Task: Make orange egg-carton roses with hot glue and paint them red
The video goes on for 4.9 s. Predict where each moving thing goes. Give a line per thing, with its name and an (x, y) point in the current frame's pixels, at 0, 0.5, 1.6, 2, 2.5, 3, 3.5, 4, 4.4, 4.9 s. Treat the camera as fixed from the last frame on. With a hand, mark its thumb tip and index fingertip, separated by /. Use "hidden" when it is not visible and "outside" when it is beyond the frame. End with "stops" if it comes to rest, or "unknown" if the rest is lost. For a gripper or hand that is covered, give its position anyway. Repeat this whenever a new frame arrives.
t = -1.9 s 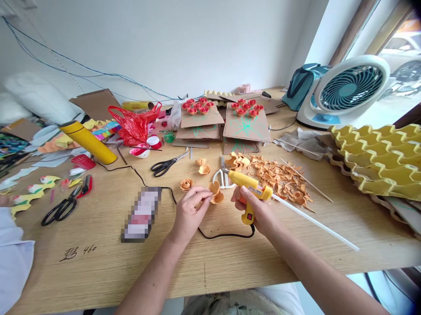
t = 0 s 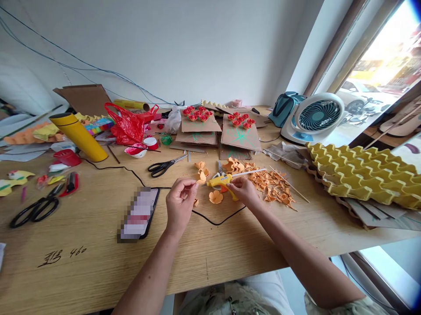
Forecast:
orange egg-carton petal cup: (202, 178) (215, 185) (217, 190) (218, 192) (226, 194) (227, 192) (224, 193) (223, 193) (223, 194) (215, 196)
left hand: (197, 184)/(197, 186) (211, 194)/(216, 193) (197, 186)/(201, 186) (206, 190)/(203, 181) (227, 203)/(224, 190) (221, 198)/(221, 183) (225, 201)/(222, 184) (226, 201)/(223, 184) (228, 202)/(223, 185) (220, 193)/(219, 189)
right hand: (224, 184)/(231, 185) (224, 183)/(230, 194) (207, 194)/(200, 196) (222, 186)/(217, 189) (234, 188)/(231, 190) (233, 185)/(235, 188) (229, 190)/(231, 193) (229, 191)/(230, 194) (229, 192)/(230, 195) (223, 192)/(225, 196)

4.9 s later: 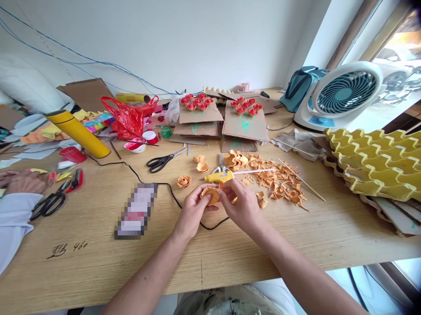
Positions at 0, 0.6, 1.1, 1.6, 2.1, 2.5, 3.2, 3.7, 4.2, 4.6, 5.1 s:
orange egg-carton petal cup: (210, 195) (210, 201) (211, 202) (210, 202) (211, 202) (211, 202) (212, 202) (209, 201) (208, 202) (212, 206) (208, 203)
orange egg-carton petal cup: (210, 199) (213, 206) (213, 206) (213, 206) (212, 207) (213, 207) (213, 207) (211, 206) (209, 205) (212, 209) (208, 205)
left hand: (216, 192)/(216, 187) (217, 199)/(220, 192) (216, 197)/(220, 194) (217, 198)/(220, 195) (213, 201)/(221, 198) (215, 200)/(222, 197) (215, 201)/(220, 201) (213, 200)/(216, 200) (207, 200)/(211, 199) (209, 201)/(211, 199) (184, 188)/(187, 186)
right hand: (220, 190)/(222, 194) (215, 197)/(214, 197) (216, 196)/(215, 199) (215, 198)/(212, 199) (217, 200)/(211, 199) (218, 199)/(214, 201) (217, 198)/(213, 199) (216, 197)/(215, 201) (218, 193)/(217, 196) (224, 188)/(227, 182) (224, 187)/(229, 181)

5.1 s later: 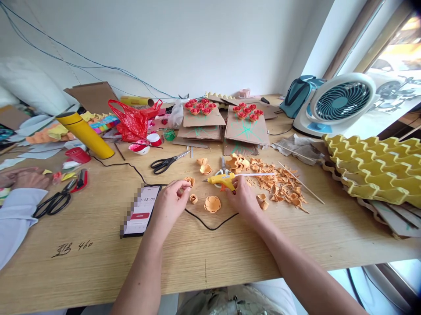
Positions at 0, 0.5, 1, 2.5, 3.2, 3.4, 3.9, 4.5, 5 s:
yellow hot glue gun: (224, 179) (228, 173) (231, 172) (228, 185) stops
small orange rolled rose bud: (193, 199) (193, 198) (193, 183) (188, 182) (189, 180) stops
left hand: (188, 189)/(191, 187) (195, 199)/(196, 195) (194, 184)/(193, 177) (188, 182)/(190, 175) stops
right hand: (227, 189)/(232, 184) (227, 186)/(230, 185) (233, 186)/(231, 186) (235, 192)/(225, 205) (234, 194)/(227, 206) (235, 193)/(228, 206) (234, 192)/(227, 204) (234, 194)/(232, 208) (234, 194)/(230, 207)

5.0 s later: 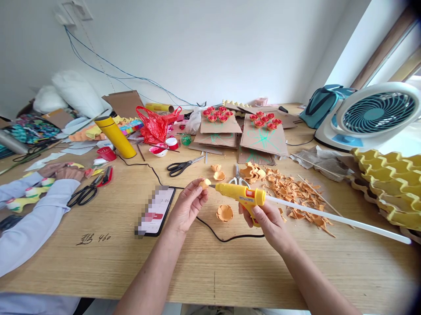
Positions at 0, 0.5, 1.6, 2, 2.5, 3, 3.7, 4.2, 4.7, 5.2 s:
yellow hot glue gun: (245, 195) (246, 194) (246, 195) (245, 194) (244, 197) (245, 195) (254, 179) (240, 185) stops
small orange rolled rose bud: (205, 184) (205, 184) (204, 188) (204, 187) (203, 187) (203, 187) (192, 181) (199, 183) (224, 200) (227, 205)
left hand: (204, 188)/(203, 180) (204, 187)/(206, 183) (203, 189)/(205, 179) (202, 188)/(204, 178) (202, 188)/(204, 178) (202, 188)/(204, 178) (193, 181)/(189, 173) (199, 185)/(195, 176) (224, 205)/(230, 193) (228, 209)/(228, 196)
right hand: (252, 205)/(246, 218) (253, 205)/(246, 217) (253, 205)/(246, 216) (253, 206)/(248, 218) (252, 207)/(246, 220) (252, 205)/(247, 218) (255, 190)/(254, 197) (242, 190)/(247, 193) (238, 197)/(236, 193) (232, 205)/(226, 199)

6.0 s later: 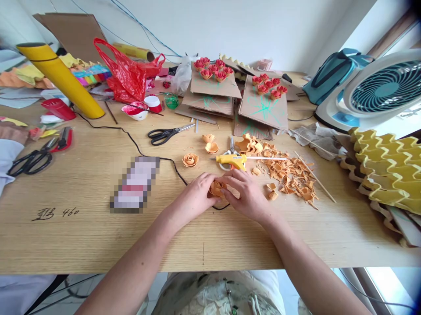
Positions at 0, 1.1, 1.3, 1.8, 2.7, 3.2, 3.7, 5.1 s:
left hand: (216, 197)/(222, 184) (217, 196)/(219, 189) (217, 195)/(219, 189) (216, 199)/(221, 184) (216, 197)/(221, 187) (217, 197)/(220, 175) (210, 191)/(219, 174) (212, 191)/(215, 182)
right hand: (223, 188)/(214, 184) (218, 190)/(215, 190) (218, 190)/(214, 191) (224, 185)/(216, 181) (217, 191)/(215, 189) (237, 173)/(230, 170) (239, 171)/(234, 168) (214, 184)/(212, 181)

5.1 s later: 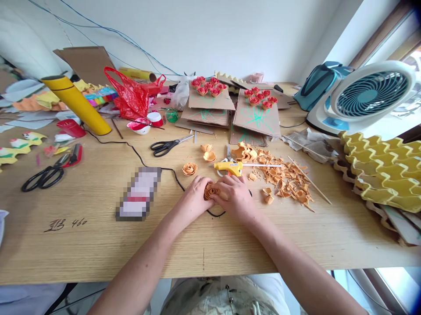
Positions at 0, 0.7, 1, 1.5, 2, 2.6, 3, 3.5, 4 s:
yellow hot glue gun: (231, 168) (232, 168) (234, 164) (237, 160) (237, 159) (236, 159) (235, 160) (238, 156) (236, 164)
left hand: (211, 197)/(214, 188) (213, 200)/(215, 185) (214, 200)/(214, 186) (213, 198)/(213, 184) (212, 197)/(212, 182) (213, 188)/(214, 178) (217, 189)/(220, 182) (226, 188)/(220, 191) (236, 197)/(234, 193)
right hand: (212, 191)/(210, 188) (234, 179)/(239, 174) (237, 174)/(242, 169) (239, 172)/(241, 169) (243, 172)/(240, 169) (242, 174)/(236, 167) (239, 181)/(236, 164) (241, 182)/(238, 162) (233, 189)/(225, 167)

